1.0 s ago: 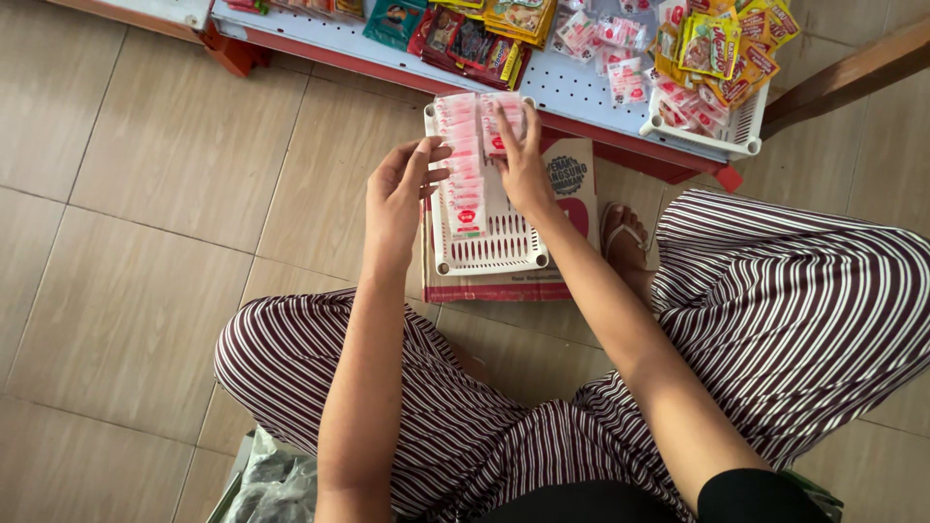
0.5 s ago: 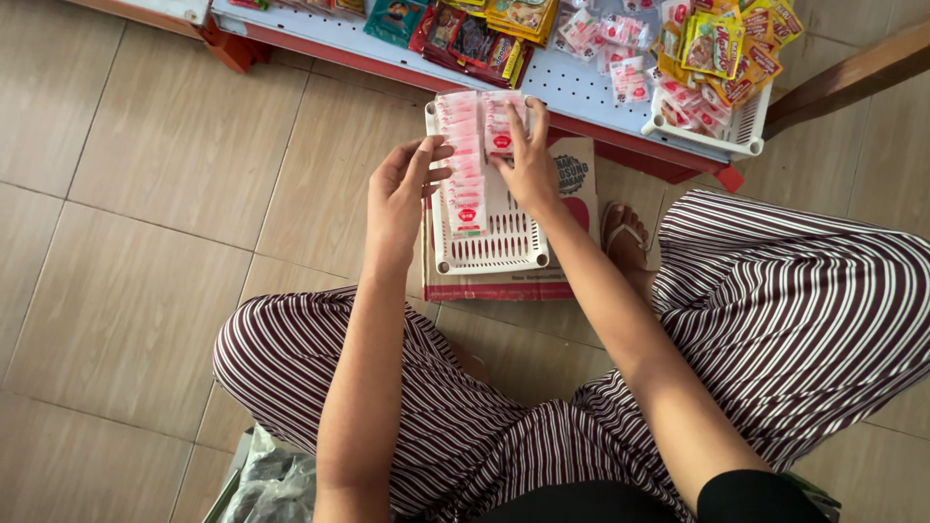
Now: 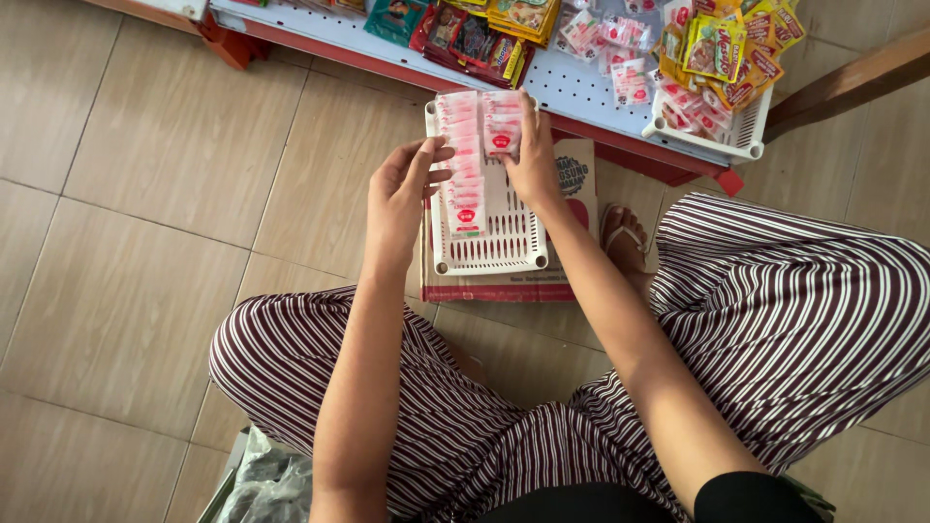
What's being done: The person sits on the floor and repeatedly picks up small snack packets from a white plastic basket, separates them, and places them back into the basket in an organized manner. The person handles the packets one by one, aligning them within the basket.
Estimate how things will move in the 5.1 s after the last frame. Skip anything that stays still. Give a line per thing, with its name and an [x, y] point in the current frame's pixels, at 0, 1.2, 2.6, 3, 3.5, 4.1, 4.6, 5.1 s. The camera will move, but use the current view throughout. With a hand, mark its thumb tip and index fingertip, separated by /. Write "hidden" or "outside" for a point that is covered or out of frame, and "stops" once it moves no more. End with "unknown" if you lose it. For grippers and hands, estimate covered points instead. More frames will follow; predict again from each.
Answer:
bunch of white and red sachets: [602, 35] [587, 40] [529, 167] [511, 180] [474, 194] [479, 206] [478, 207] [488, 205]
white sachet with red logo: hidden hidden [548, 130] [554, 130] [545, 141] [535, 154] [530, 180] [547, 191]
left hand: [426, 148]/[442, 142] [500, 132]/[493, 113] [499, 171]/[518, 167] [477, 175]/[484, 173] [455, 159]/[479, 154] [472, 164]/[490, 158] [485, 176]/[495, 167] [487, 178]/[498, 169]
right hand: [499, 157]/[526, 90] [552, 68]/[558, 39] [554, 157]/[567, 117] [564, 146]/[574, 126] [510, 170]/[515, 154] [577, 141]/[571, 125] [551, 147]/[548, 138] [567, 157]/[568, 148]

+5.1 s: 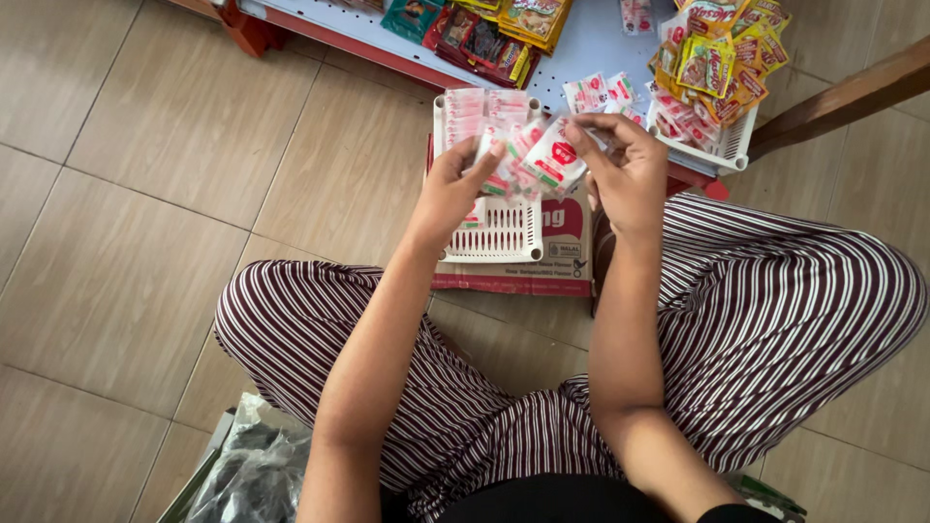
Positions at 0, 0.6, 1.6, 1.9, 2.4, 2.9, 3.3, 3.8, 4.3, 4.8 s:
bunch of white and red sachets: [504, 161] [442, 119] [407, 108] [412, 107] [419, 108] [427, 115] [474, 145] [476, 148] [475, 156] [469, 143]
white sachet with red logo: [558, 155] [557, 117] [506, 138] [505, 138] [505, 139] [500, 137] hidden hidden hidden hidden
white sachet with red logo: hidden hidden [425, 78] [432, 80] [437, 81] [447, 89] [503, 123] [520, 113] [525, 117] [505, 130]
left hand: [499, 149]/[509, 146] [439, 123]/[437, 118] [398, 103]/[401, 96] [404, 103]/[409, 98] [410, 104]/[414, 98] [420, 109]/[425, 103] [465, 129]/[474, 131] [457, 132]/[471, 138] [465, 139]/[466, 144] [477, 130]/[464, 118]
right hand: [576, 133]/[576, 127] [586, 112]/[590, 107] [508, 148]/[531, 108] [499, 162]/[533, 101] [500, 161]/[538, 95] [537, 93]/[558, 54] [515, 124]/[524, 113] [542, 113]/[541, 98] [541, 114]/[544, 90] [521, 136]/[514, 108]

